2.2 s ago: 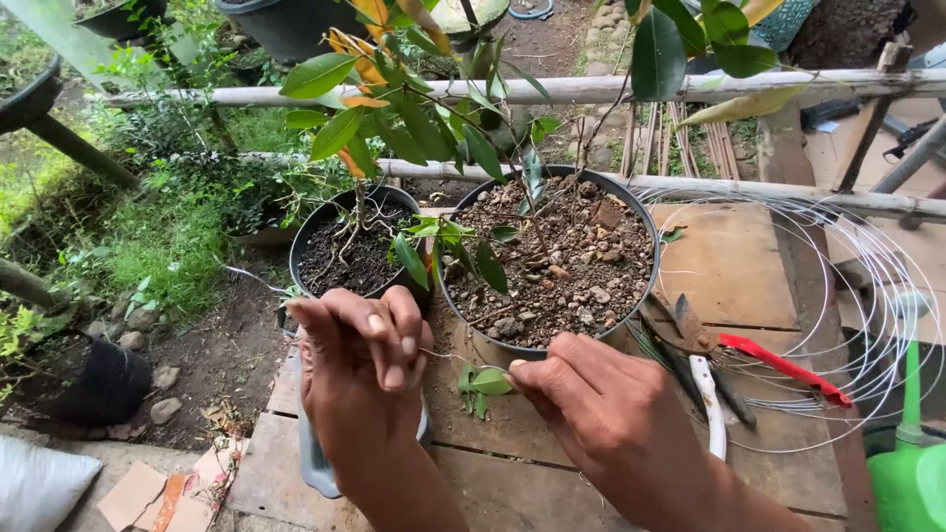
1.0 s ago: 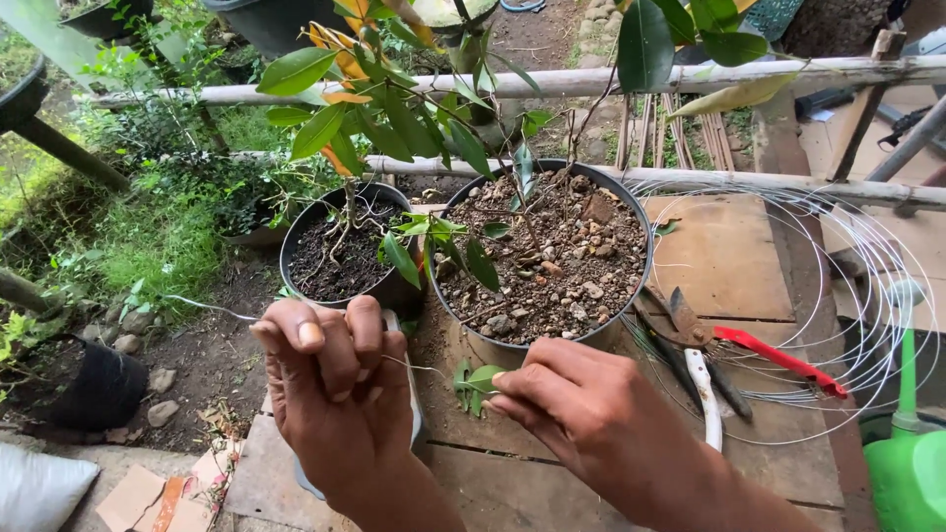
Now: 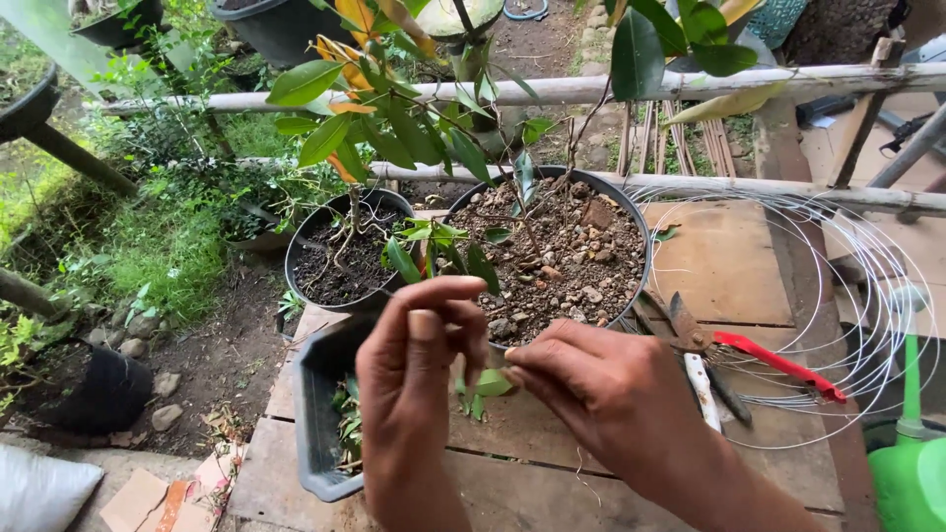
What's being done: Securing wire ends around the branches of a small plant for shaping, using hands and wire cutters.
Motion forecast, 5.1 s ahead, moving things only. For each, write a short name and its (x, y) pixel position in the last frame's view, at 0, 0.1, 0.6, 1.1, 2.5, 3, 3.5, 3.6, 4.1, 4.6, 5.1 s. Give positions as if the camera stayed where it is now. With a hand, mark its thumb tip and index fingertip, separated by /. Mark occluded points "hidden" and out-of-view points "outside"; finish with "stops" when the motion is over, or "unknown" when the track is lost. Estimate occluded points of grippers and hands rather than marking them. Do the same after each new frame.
short piece of silver wire: (387, 291) (380, 281) (673, 263) (719, 271) (620, 232) (654, 192) (627, 253) (612, 246) (567, 257) (529, 201) (587, 261)
left hand: (429, 316)/(475, 286) (450, 309)/(494, 276) (511, 258)/(495, 232) (526, 184)/(501, 151) (611, 232)/(626, 215) (644, 179)/(648, 152) (615, 261)/(616, 239) (590, 255)/(593, 237) (520, 260)/(508, 271) (517, 258)/(498, 224) (555, 279)/(559, 264)
right hand: (511, 376)/(509, 357) (520, 368)/(520, 346) (676, 272)/(691, 264) (723, 285)/(742, 277) (606, 258)/(610, 229) (660, 211)/(676, 194) (613, 292)/(628, 259) (619, 292)/(623, 251) (607, 259)/(619, 249) (535, 178)/(551, 171) (618, 252)/(611, 255)

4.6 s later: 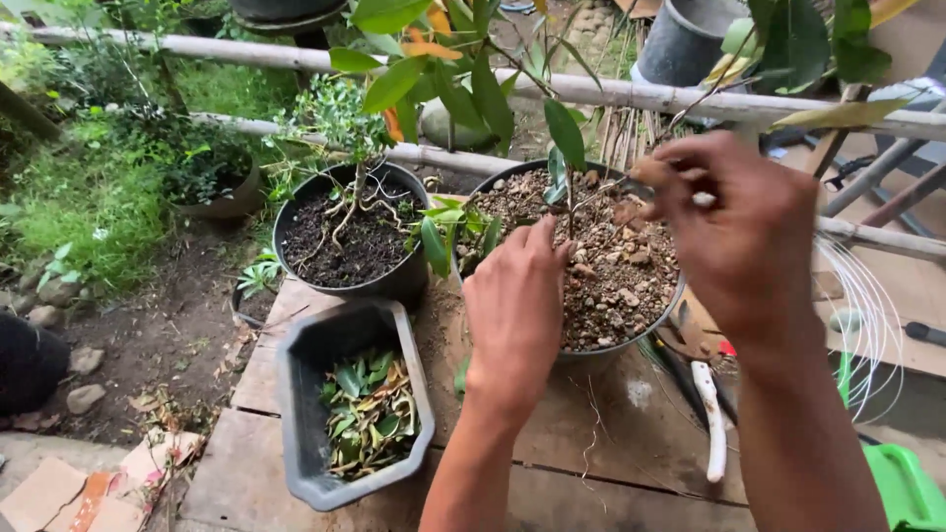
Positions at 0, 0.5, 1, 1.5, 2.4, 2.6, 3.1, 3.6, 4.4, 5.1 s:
short piece of silver wire: (603, 198) (684, 269) (497, 450) (457, 390) (644, 271) (623, 217) (590, 204) (602, 141) (608, 163) (613, 172)
left hand: (567, 257)/(548, 219) (653, 286)/(651, 270) (603, 402)/(617, 385) (534, 351)/(548, 343) (613, 250)/(599, 255) (618, 243)/(607, 246) (576, 262)/(555, 232) (572, 225)/(567, 207) stops
right hand: (634, 172)/(652, 166) (724, 263)/(699, 265) (655, 189)/(644, 200) (668, 215)/(711, 255) (676, 339)/(676, 296) (613, 244)/(623, 181) (572, 175)/(575, 165) (552, 165)/(548, 148) (568, 166)/(567, 164) (561, 175)/(564, 164)

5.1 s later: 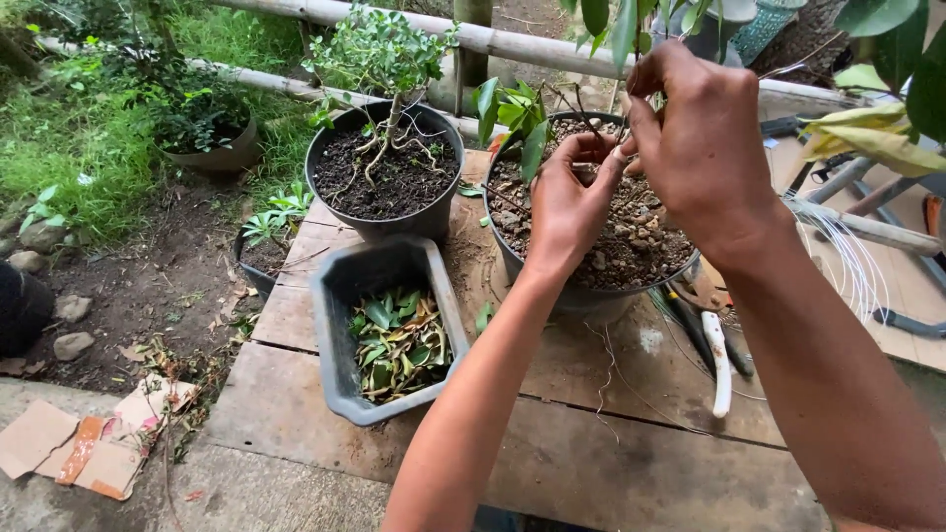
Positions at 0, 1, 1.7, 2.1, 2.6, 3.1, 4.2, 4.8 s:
short piece of silver wire: (673, 100) (693, 99) (720, 92) (710, 79) (689, 81) (658, 97) (617, 72) (629, 50)
right hand: (622, 101)/(630, 88) (650, 88)/(699, 58) (635, 126)/(628, 92) (623, 81)/(619, 78) (636, 79)/(639, 65) (671, 73)/(637, 47) (636, 86)/(652, 109) (610, 115)/(643, 114)

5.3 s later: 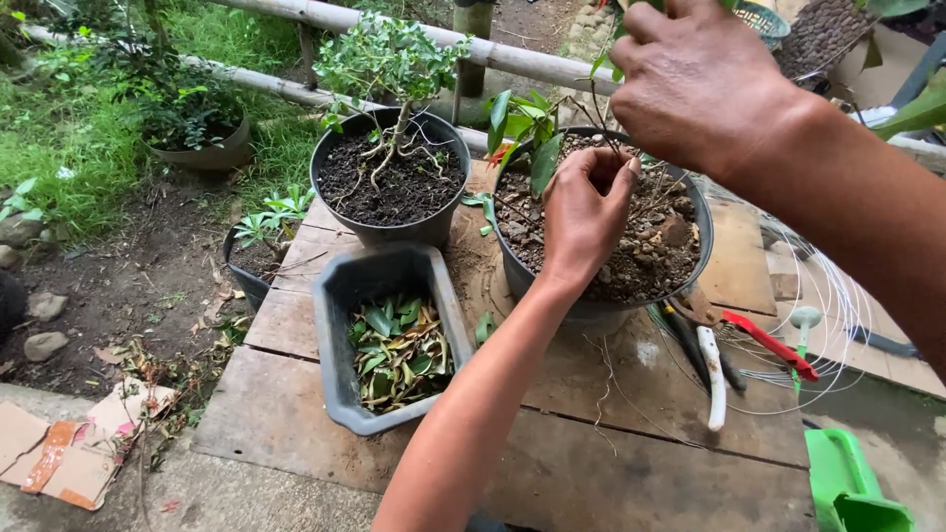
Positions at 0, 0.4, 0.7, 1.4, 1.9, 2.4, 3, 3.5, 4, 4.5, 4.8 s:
short piece of silver wire: (636, 86) (643, 112) (711, 109) (736, 103) (742, 90) (732, 95) stops
left hand: (637, 164)/(629, 165) (632, 161)/(626, 162) (624, 164)/(620, 161) (629, 163)/(625, 161) (631, 163)/(625, 153) (635, 159)/(631, 140) stops
right hand: (649, 126)/(656, 106) (634, 69)/(672, 103) (624, 144)/(646, 122) (637, 105)/(646, 101) (643, 120)/(649, 108) (636, 120)/(635, 111) (633, 115)/(646, 95) (622, 122)/(648, 104) (637, 129)/(657, 97) (643, 127)/(674, 79) (639, 120)/(681, 86)

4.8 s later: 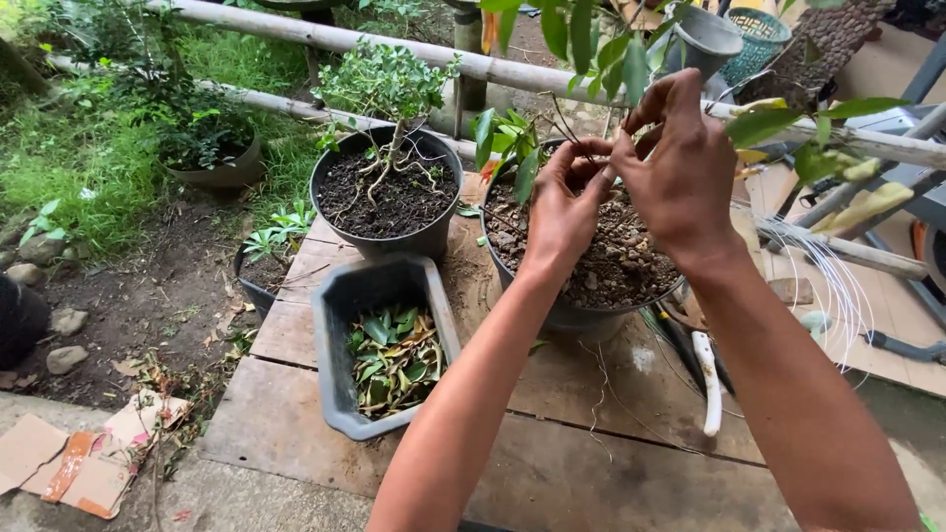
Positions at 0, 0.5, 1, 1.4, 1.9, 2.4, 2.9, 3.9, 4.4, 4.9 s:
short piece of silver wire: (702, 108) (674, 109) (658, 96) (640, 93) (635, 101) (622, 100) (601, 105) (601, 89) (619, 101) (615, 114)
left hand: (618, 170)/(615, 148) (615, 168)/(609, 152) (617, 168)/(609, 152) (614, 163)/(613, 170) (621, 163)/(617, 155) (621, 164)/(614, 159) (614, 166)/(610, 160) (615, 172)/(613, 159) (616, 160)/(610, 151) (612, 168)/(566, 127)
right hand: (619, 134)/(654, 101) (593, 105)/(622, 105) (575, 138)/(605, 118) (564, 105)/(568, 69) (606, 72)/(629, 55) (602, 25)/(614, 2) (621, 62)/(620, 4) (622, 48)/outside (584, 93)/(569, 52) (543, 87)/outside

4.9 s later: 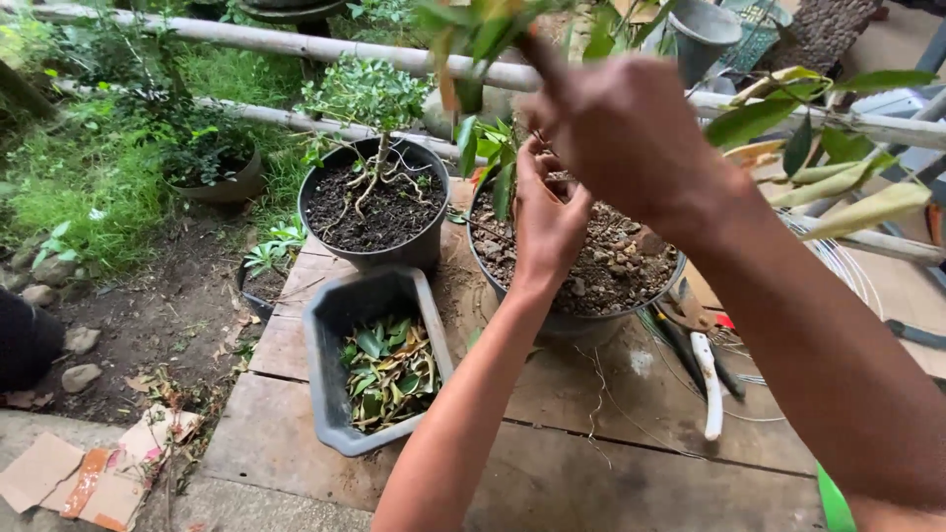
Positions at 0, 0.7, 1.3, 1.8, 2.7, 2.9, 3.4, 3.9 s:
short piece of silver wire: (591, 118) (742, 152) (719, 107) (729, 172) (701, 222) (680, 226) (662, 233) (637, 245)
left hand: (594, 172)/(548, 132) (618, 255)/(584, 201) (627, 261)/(627, 248) (492, 171)/(474, 125) (492, 120)/(503, 93) (459, 123)/(473, 94) (458, 161)/(448, 153) (517, 101)/(512, 95)
right hand: (515, 96)/(514, 10) (771, 204)/(774, 130) (698, 174)/(716, 125) (715, 235)/(719, 200) (684, 256)/(682, 239) (672, 262)/(669, 242) (658, 267)/(653, 246) (647, 280)/(639, 250)

